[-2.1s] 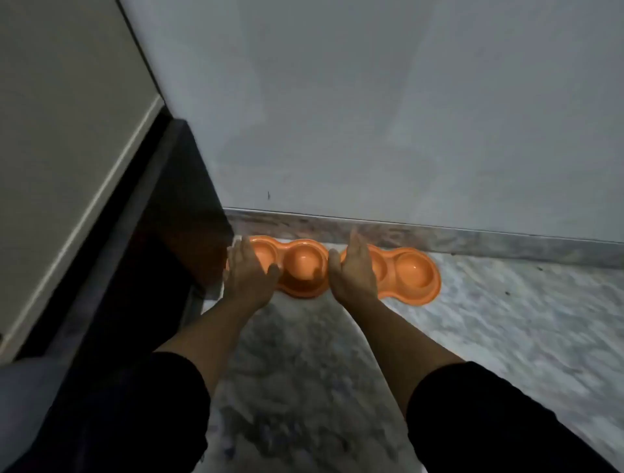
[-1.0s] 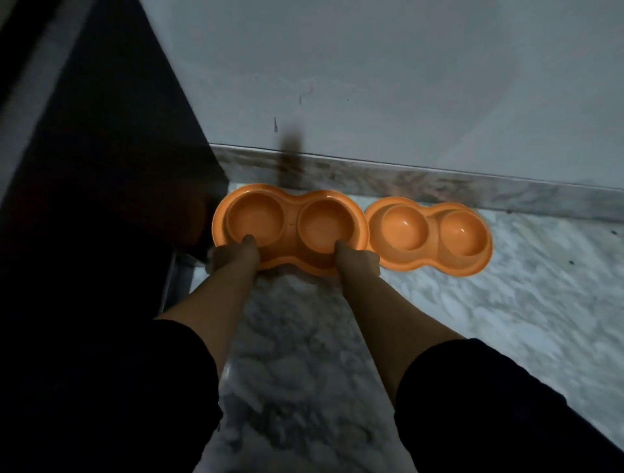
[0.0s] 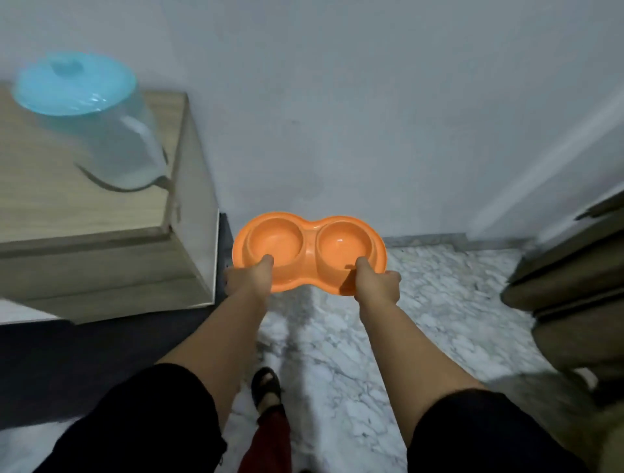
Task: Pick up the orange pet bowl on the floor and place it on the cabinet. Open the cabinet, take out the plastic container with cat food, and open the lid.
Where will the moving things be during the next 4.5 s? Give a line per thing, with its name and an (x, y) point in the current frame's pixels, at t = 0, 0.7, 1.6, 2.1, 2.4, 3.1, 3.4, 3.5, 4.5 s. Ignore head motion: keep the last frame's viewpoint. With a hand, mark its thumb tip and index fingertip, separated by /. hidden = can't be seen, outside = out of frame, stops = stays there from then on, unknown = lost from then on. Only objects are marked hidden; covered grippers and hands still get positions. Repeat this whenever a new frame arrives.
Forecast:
orange double pet bowl: (309, 253) outside outside outside outside stops
wooden cabinet door: (107, 278) (107, 278) (107, 278) (107, 278) (107, 278) (111, 282) (107, 282) (100, 283) (162, 342)
left hand: (268, 253)/(239, 268) outside outside outside outside outside outside outside outside
right hand: (360, 260)/(378, 272) (23, 319)/(101, 322) (11, 164)/(70, 186) (21, 159)/(83, 181) (20, 174)/(71, 186) outside outside outside (29, 365)/(102, 337)

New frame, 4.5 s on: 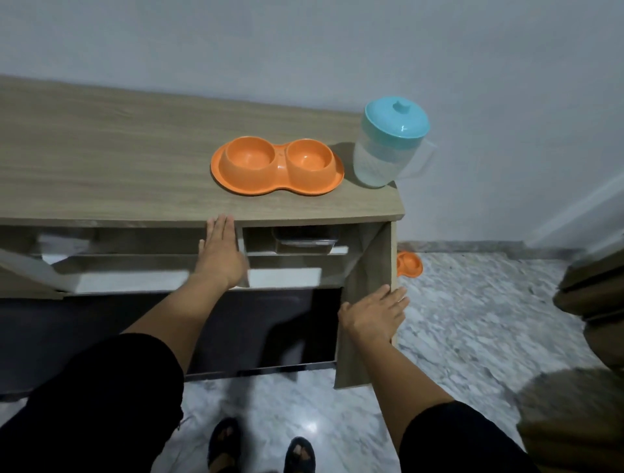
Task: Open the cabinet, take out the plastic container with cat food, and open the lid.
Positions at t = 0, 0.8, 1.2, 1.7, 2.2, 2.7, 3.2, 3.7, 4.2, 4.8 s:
wooden cabinet door: (369, 304) (404, 310) stops
clear plastic cat food container: (304, 244) (304, 244) (304, 244) (304, 244) (307, 253) (303, 273) (314, 287) (309, 205) (241, 114) (256, 89)
clear container lid with blue trim and label: (304, 232) (304, 232) (304, 232) (304, 232) (308, 237) (303, 255) (313, 265) (307, 166) (250, 83) (259, 75)
left hand: (234, 255)/(224, 213) (278, 299)/(259, 276) (290, 276)/(272, 256) (286, 253)/(272, 241) (281, 250)/(268, 245) (273, 262)/(270, 257) (266, 275)/(272, 275) (242, 173)/(254, 173) (188, 69)/(205, 105) (218, 67)/(229, 86)
right hand: (350, 301)/(394, 286) (318, 302)/(337, 286) (320, 278)/(337, 263) (326, 260)/(341, 247) (338, 255)/(333, 251) (332, 267)/(332, 269) (358, 277)/(354, 274) (379, 185)/(360, 187) (293, 91)/(276, 100) (293, 77)/(285, 88)

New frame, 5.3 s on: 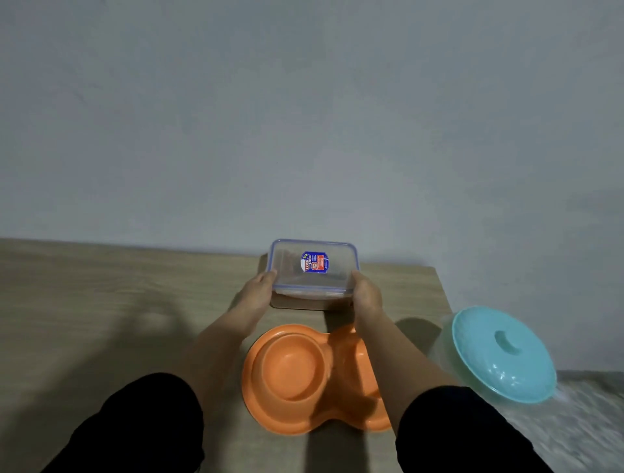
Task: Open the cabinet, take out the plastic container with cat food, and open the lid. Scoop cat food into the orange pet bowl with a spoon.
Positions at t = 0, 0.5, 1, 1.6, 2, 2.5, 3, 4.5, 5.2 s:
clear plastic cat food container: (312, 290) (319, 282) (315, 282) (317, 288) (317, 288) (317, 288) (317, 288) (319, 276) (260, 333)
clear container lid with blue trim and label: (313, 265) (320, 262) (320, 260) (321, 268) (323, 267) (295, 247) (165, 357) (148, 365) (148, 365)
left hand: (273, 270)/(278, 275) (274, 239)/(269, 262) (295, 233)/(291, 233) (319, 247)/(317, 238) (324, 239)/(316, 228) (307, 201)/(288, 197) (146, 318)/(155, 327) (266, 256)/(279, 278) (224, 316)/(210, 293)
right hand: (347, 273)/(338, 283) (367, 244)/(363, 257) (373, 259)/(385, 279) (328, 279)/(332, 288) (331, 280)/(331, 290) (313, 263)/(312, 278) (209, 336)/(220, 333) (349, 282)/(351, 285) unknown

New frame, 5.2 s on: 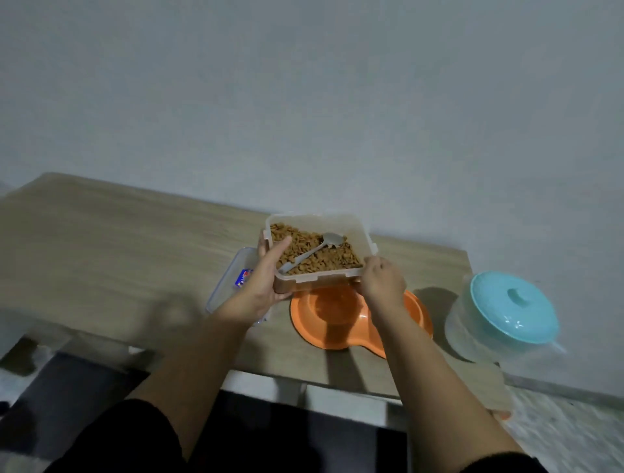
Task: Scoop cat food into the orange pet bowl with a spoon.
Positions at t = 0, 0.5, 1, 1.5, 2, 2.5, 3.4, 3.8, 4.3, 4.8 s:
clear plastic cat food container: (318, 254) (265, 310) (263, 322) (257, 320) (234, 318) (233, 320) (240, 307) (254, 291) (252, 289) (253, 295)
metal spoon: (312, 252) (265, 311) (253, 325) (293, 262) (286, 287) (285, 291) (315, 266) (366, 266) (353, 242) (297, 274)
left hand: (294, 237)/(279, 230) (220, 296)/(237, 286) (215, 310)/(225, 287) (208, 306)/(205, 287) (192, 311)/(164, 301) (193, 309)/(166, 302) (203, 312)/(180, 309) (219, 300)/(195, 303) (220, 301)/(192, 302) (220, 303)/(190, 291)

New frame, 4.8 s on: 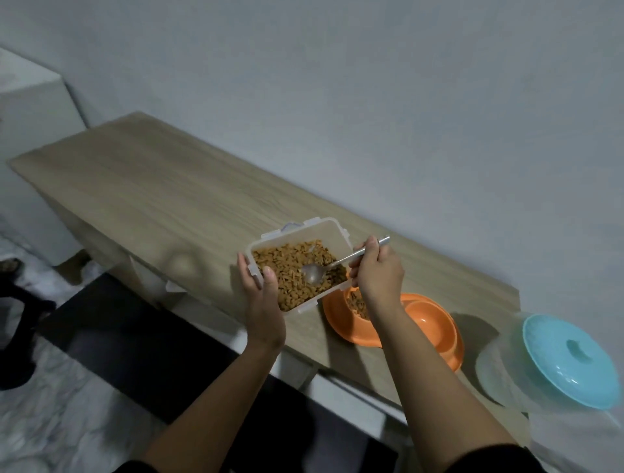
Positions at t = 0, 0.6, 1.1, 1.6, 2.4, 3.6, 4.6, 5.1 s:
clear plastic cat food container: (300, 265) (302, 265) (295, 262) (297, 262) (305, 264) (297, 259) (286, 277) (340, 252)
metal spoon: (343, 259) (348, 258) (395, 254) (403, 270) (346, 265) (402, 282) (277, 289) (410, 247)
left hand: (267, 264)/(241, 246) (267, 265)/(246, 246) (261, 262)/(245, 250) (263, 262)/(245, 251) (275, 264)/(248, 238) (263, 256)/(253, 242) (249, 257)/(240, 248) (309, 224)/(310, 225)
right hand: (371, 231)/(351, 249) (386, 242)/(368, 254) (441, 251)/(426, 254) (427, 258)/(414, 263) (371, 249)/(351, 262) (421, 267)/(407, 275) (282, 279)/(267, 261) (391, 252)/(378, 266)

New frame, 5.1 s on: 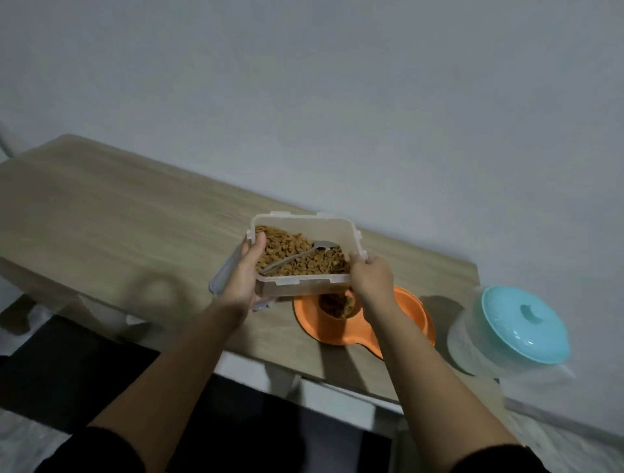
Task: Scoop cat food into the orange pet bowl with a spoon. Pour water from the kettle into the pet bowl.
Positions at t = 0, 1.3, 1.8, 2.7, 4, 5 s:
clear plastic cat food container: (305, 256) (371, 240) stops
clear water pitcher with blue lid: (509, 333) (509, 333) (509, 333) (501, 335) (476, 341) (481, 342)
left hand: (268, 232)/(271, 233) (335, 215)/(335, 223) (343, 227)/(340, 223) (371, 384)/(358, 351) (355, 394)/(360, 352) (357, 392)/(361, 351)
right hand: (354, 248)/(345, 264) (414, 235)/(429, 241) (458, 239)/(475, 240) (549, 374)/(559, 357) (560, 354)/(531, 345) (559, 352)/(533, 337)

